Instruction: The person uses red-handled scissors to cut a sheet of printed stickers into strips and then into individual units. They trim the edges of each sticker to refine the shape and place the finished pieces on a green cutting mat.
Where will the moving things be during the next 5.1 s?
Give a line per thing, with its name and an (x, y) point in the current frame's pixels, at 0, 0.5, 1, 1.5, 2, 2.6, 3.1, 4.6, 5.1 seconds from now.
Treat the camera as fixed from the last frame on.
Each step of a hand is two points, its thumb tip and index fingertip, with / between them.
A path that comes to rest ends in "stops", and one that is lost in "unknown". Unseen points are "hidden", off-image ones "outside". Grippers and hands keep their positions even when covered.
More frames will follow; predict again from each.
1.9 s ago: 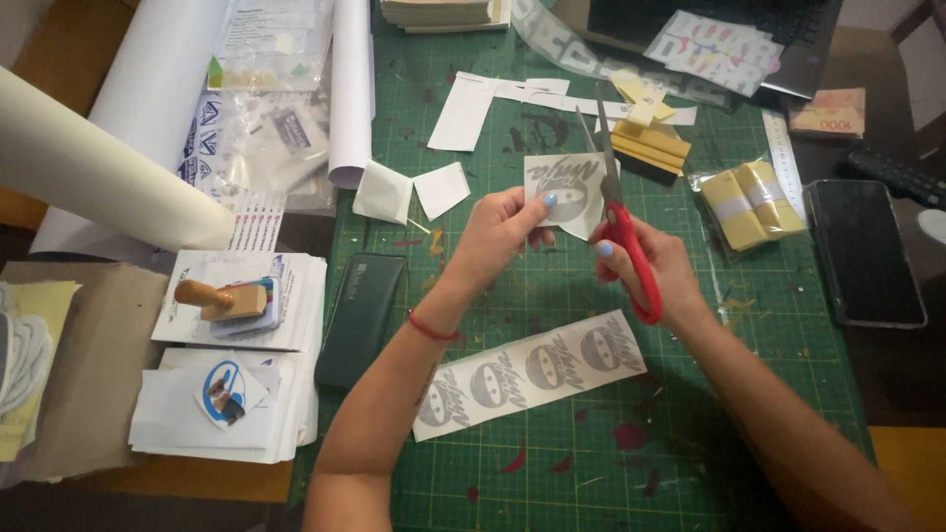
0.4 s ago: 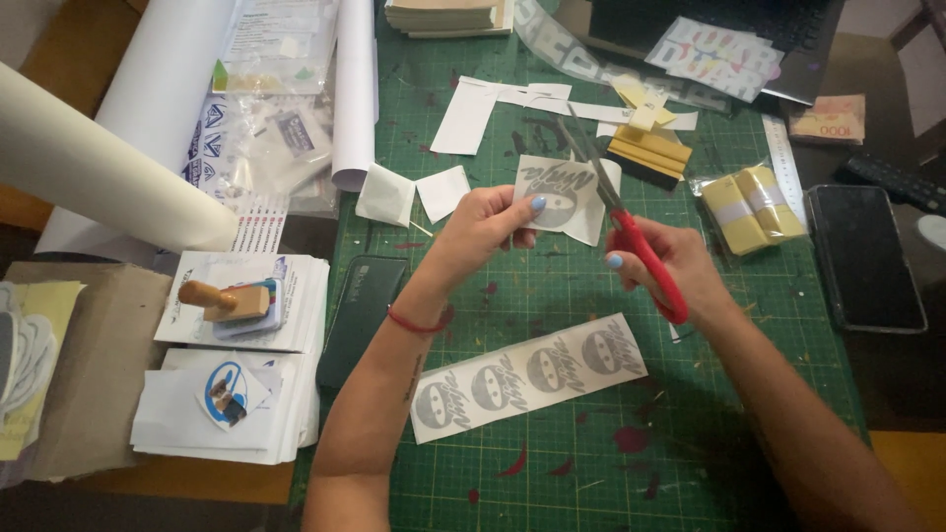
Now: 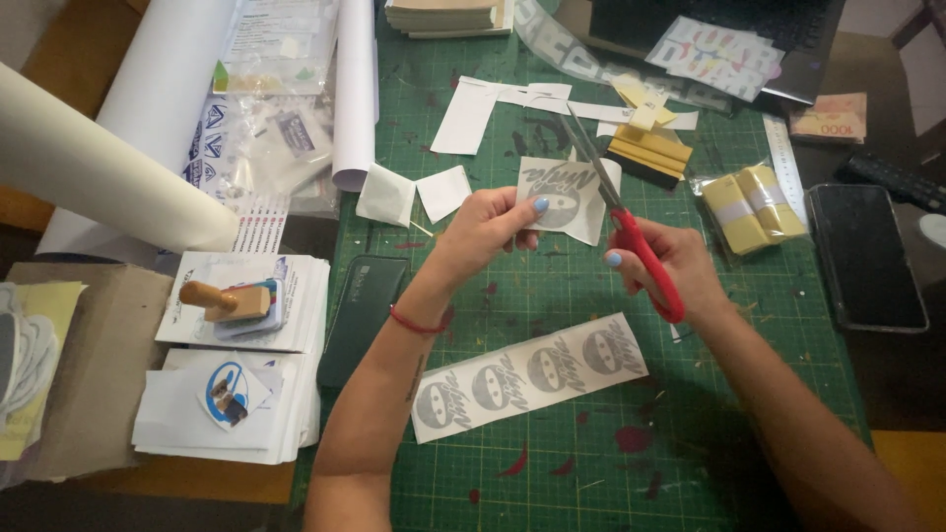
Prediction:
red-handled scissors: (622, 225) (642, 210) (680, 248) (689, 277) (714, 267) (735, 262) (724, 262) (711, 310) (712, 286)
ninja sticker: (556, 195) (541, 203) (493, 173) (507, 178) stops
left hand: (542, 203)/(538, 228) (515, 219)/(519, 216) (462, 140)/(485, 142) (482, 153)/(517, 157) (526, 135)/(540, 130) (592, 197)/(596, 199) (564, 226)/(566, 239) (581, 199)/(583, 201) (557, 212)/(555, 224)
right hand: (603, 259)/(615, 269) (622, 234)/(630, 251) (693, 268)/(675, 306) (706, 297)/(677, 322) (739, 279)/(697, 312) (760, 273)/(705, 303) (742, 275)/(693, 302) (746, 337)/(681, 351) (735, 311)/(679, 321)

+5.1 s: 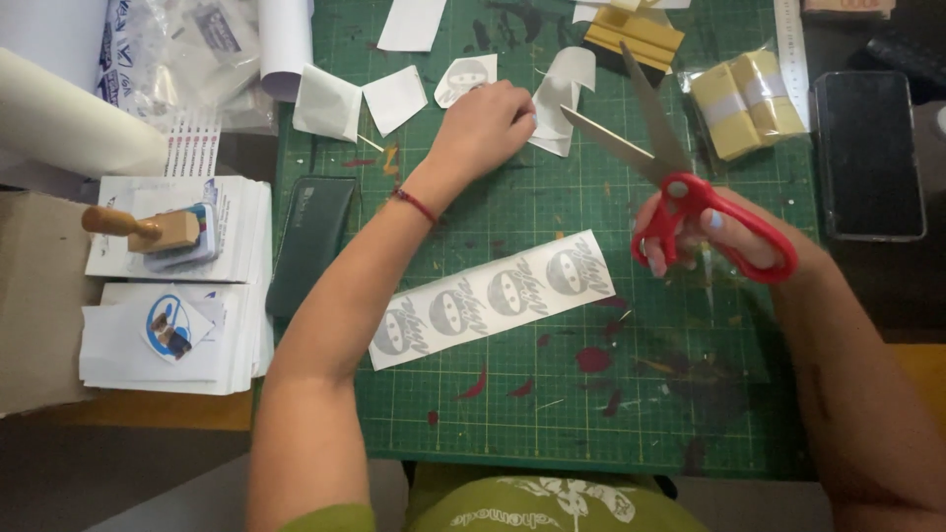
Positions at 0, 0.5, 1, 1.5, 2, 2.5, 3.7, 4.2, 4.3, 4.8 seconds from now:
red-handled scissors: (680, 192) (678, 195) (683, 194) (677, 193) (678, 183) (673, 179) (660, 180) (510, 90) (532, 87) (560, 54)
ninja sticker: (395, 99) (395, 99) (395, 99) (395, 99) (395, 99) (403, 100) (377, 74) (419, 76) (422, 66) (427, 57)
translucent white square of transfer tape: (327, 105) (327, 105) (327, 105) (327, 105) (327, 105) (327, 105) (382, 133) (414, 165) (430, 151) (495, 121)
left hand: (520, 118)/(520, 134) (511, 112)/(521, 125) (510, 112)/(518, 110) (504, 112)/(507, 109) (299, 59)/(281, 68) (413, 113)/(382, 87) (341, 72)/(363, 53) (384, 73)/(405, 48) (388, 68)/(410, 41) (389, 63)/(403, 34)
right hand: (701, 219)/(643, 234) (692, 220)/(639, 238) (695, 219)/(643, 239) (693, 216)/(642, 238) (691, 197)/(643, 228) (684, 193)/(634, 224) (661, 214)/(623, 216) (486, 135)/(493, 98) (510, 127)/(514, 93) (555, 91)/(561, 53)

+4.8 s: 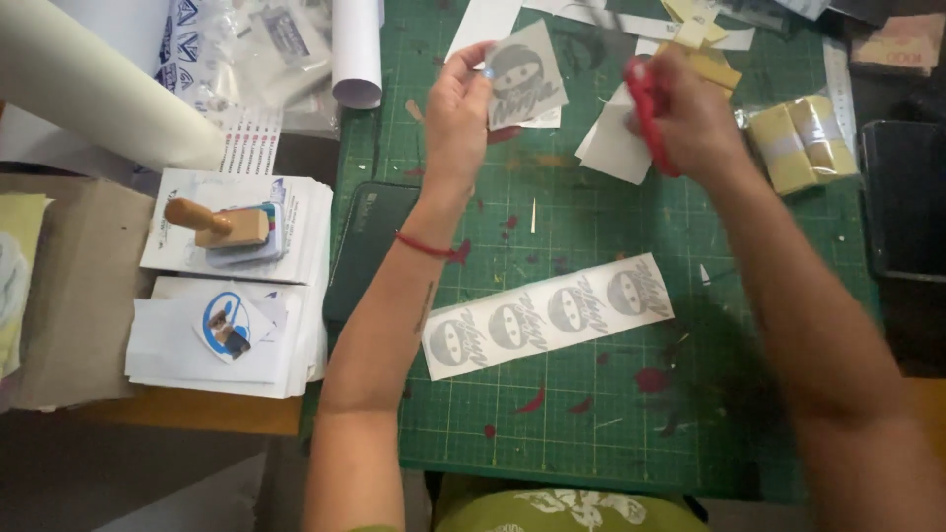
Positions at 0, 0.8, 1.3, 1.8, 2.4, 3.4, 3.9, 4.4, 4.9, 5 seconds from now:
red-handled scissors: (640, 83) (640, 98) (723, 67) (643, 107) (589, 134) (601, 133) (605, 133) (614, 124) (599, 135) (594, 138)
ninja sticker: (523, 77) (545, 77) (604, 113) (546, 66) (529, 68) (538, 73) (541, 73) (517, 38) (501, 10) (507, 12)
translucent white square of transfer tape: (615, 145) (645, 111) stops
left hand: (483, 79)/(498, 53) (507, 73)/(523, 43) (571, 95)/(578, 59) (514, 66)/(519, 45) (509, 57)/(510, 37) (523, 61)/(521, 42) (525, 61)/(521, 41) (494, 52)/(486, 32) (475, 33)/(472, 41) (479, 33)/(477, 41)
right hand: (631, 118)/(640, 82) (625, 125)/(602, 117) (644, 109)/(670, 85) (608, 142)/(597, 122) (574, 176)/(560, 163) (578, 173)/(579, 176) (580, 176)/(583, 178) (585, 165)/(587, 169) (577, 172)/(563, 166) (572, 180)/(557, 165)

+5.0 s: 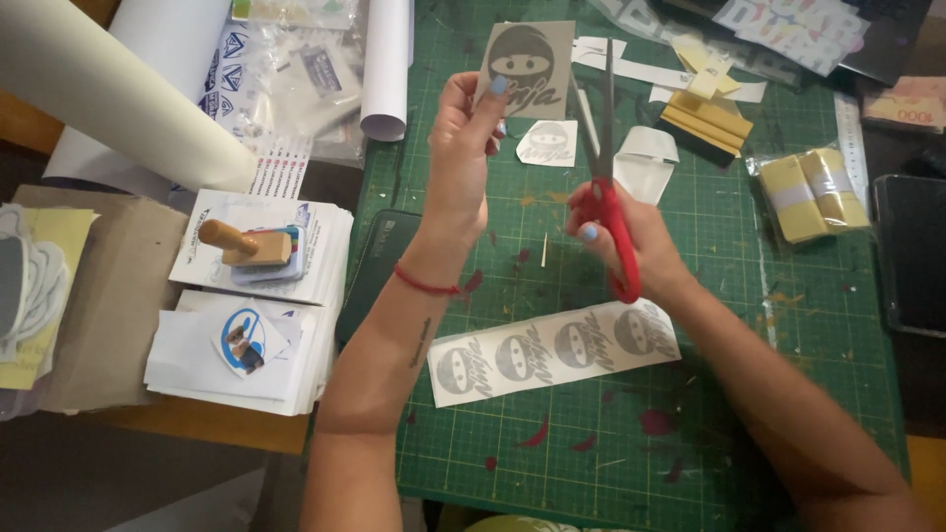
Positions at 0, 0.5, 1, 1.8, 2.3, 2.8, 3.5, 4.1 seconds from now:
red-handled scissors: (605, 186) (608, 185) (604, 188) (613, 185) (626, 179) (631, 177) (633, 174) (633, 170)
ninja sticker: (526, 69) (533, 72) (531, 83) (575, 107) (566, 121) (579, 133) (576, 132) (556, 134)
left hand: (499, 88)/(497, 93) (524, 110)/(501, 91) (549, 112)/(543, 102) (595, 138)/(582, 137) (596, 142)/(595, 157) (609, 154)/(609, 171) (610, 159)/(607, 149) (571, 169)/(565, 180)
right hand: (582, 226)/(569, 208) (585, 217)/(572, 203) (580, 222)/(568, 202) (581, 225)/(573, 196) (597, 214)/(581, 192) (605, 210)/(584, 198) (603, 208)/(589, 208) (609, 208)/(609, 205)

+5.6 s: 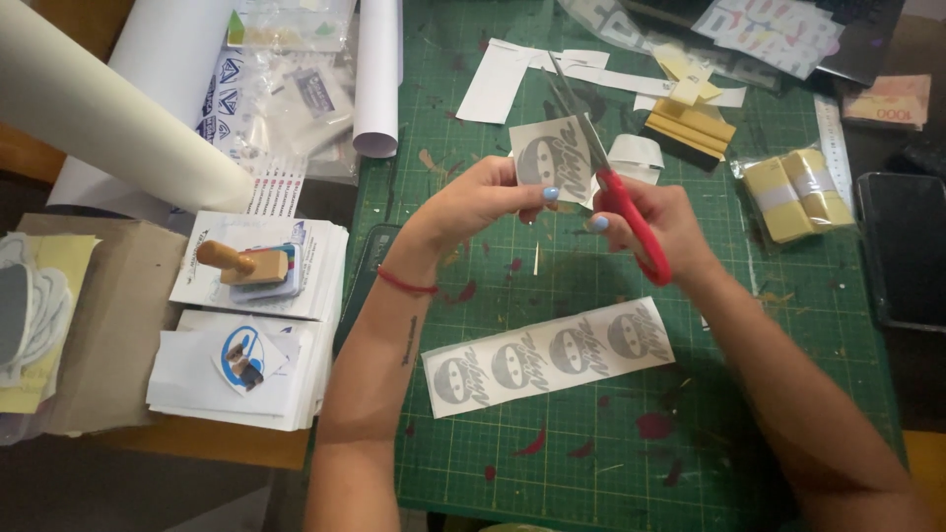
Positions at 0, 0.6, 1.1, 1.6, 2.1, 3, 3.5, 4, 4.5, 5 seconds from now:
red-handled scissors: (609, 180) (621, 180) (665, 204) (655, 221) (648, 221) (660, 222) (682, 202) (689, 186) (687, 187) (682, 184)
ninja sticker: hidden hidden (547, 149) (547, 149) (547, 149) (547, 149) (547, 149) (547, 149) (547, 149) (570, 126)
ninja sticker: (553, 161) (550, 153) (579, 178) (570, 186) (591, 195) (583, 194) (542, 161) (517, 147) (515, 186) (515, 186)
left hand: (561, 202)/(551, 218) (550, 188)/(545, 195) (555, 201)/(545, 194) (539, 191)/(544, 185) (553, 186)/(556, 197) (548, 174)/(550, 180) (489, 146)/(497, 151) (449, 130)/(461, 130) (537, 151)/(489, 134) (536, 132)/(524, 139)
right hand: (586, 220)/(592, 227) (603, 223)/(623, 238) (641, 242)/(657, 256) (633, 254)/(639, 247) (624, 265)/(639, 263) (636, 267)/(656, 272) (665, 236)/(671, 247) (675, 212)/(672, 233) (673, 211)/(668, 231) (667, 207)/(662, 227)

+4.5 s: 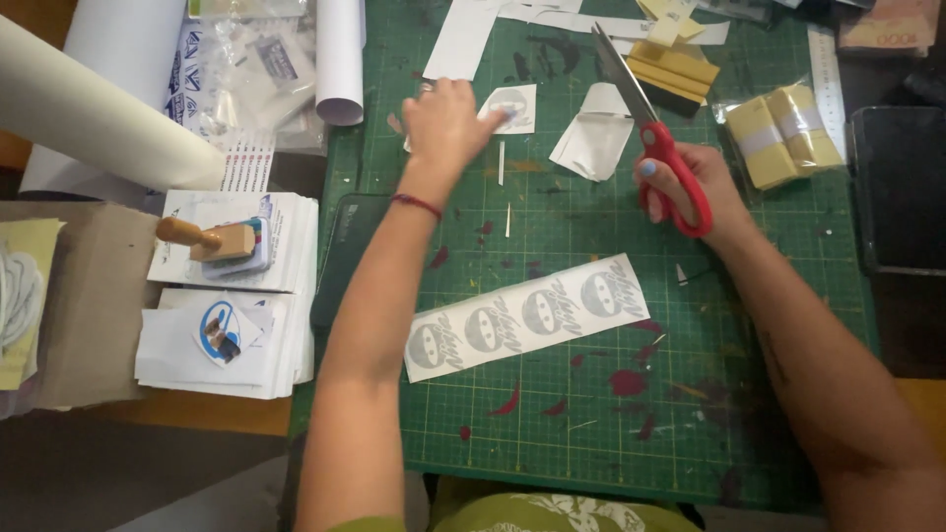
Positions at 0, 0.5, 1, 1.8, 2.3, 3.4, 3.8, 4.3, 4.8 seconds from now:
red-handled scissors: (655, 137) (651, 134) (636, 144) (647, 143) (643, 152) (649, 141) (649, 142) (651, 142) (676, 173)
ninja sticker: (511, 109) (526, 78) (593, 95) (600, 102) (578, 108) (450, 77) (423, 117) (438, 129) (438, 129)
left hand: (510, 110)/(460, 95) (504, 88)/(493, 97) (573, 118)/(576, 118) (584, 119)/(580, 126) (558, 122)/(557, 123) (432, 99)/(439, 86) (396, 129)/(400, 110) (458, 150)/(449, 125) (532, 167)/(523, 120)
right hand: (641, 164)/(639, 186) (636, 160)/(634, 182) (608, 181)/(604, 175) (614, 179)/(618, 189) (617, 187)/(627, 199) (632, 167)/(633, 187) (633, 166)/(633, 183) (636, 162)/(632, 181) (713, 184)/(649, 225)

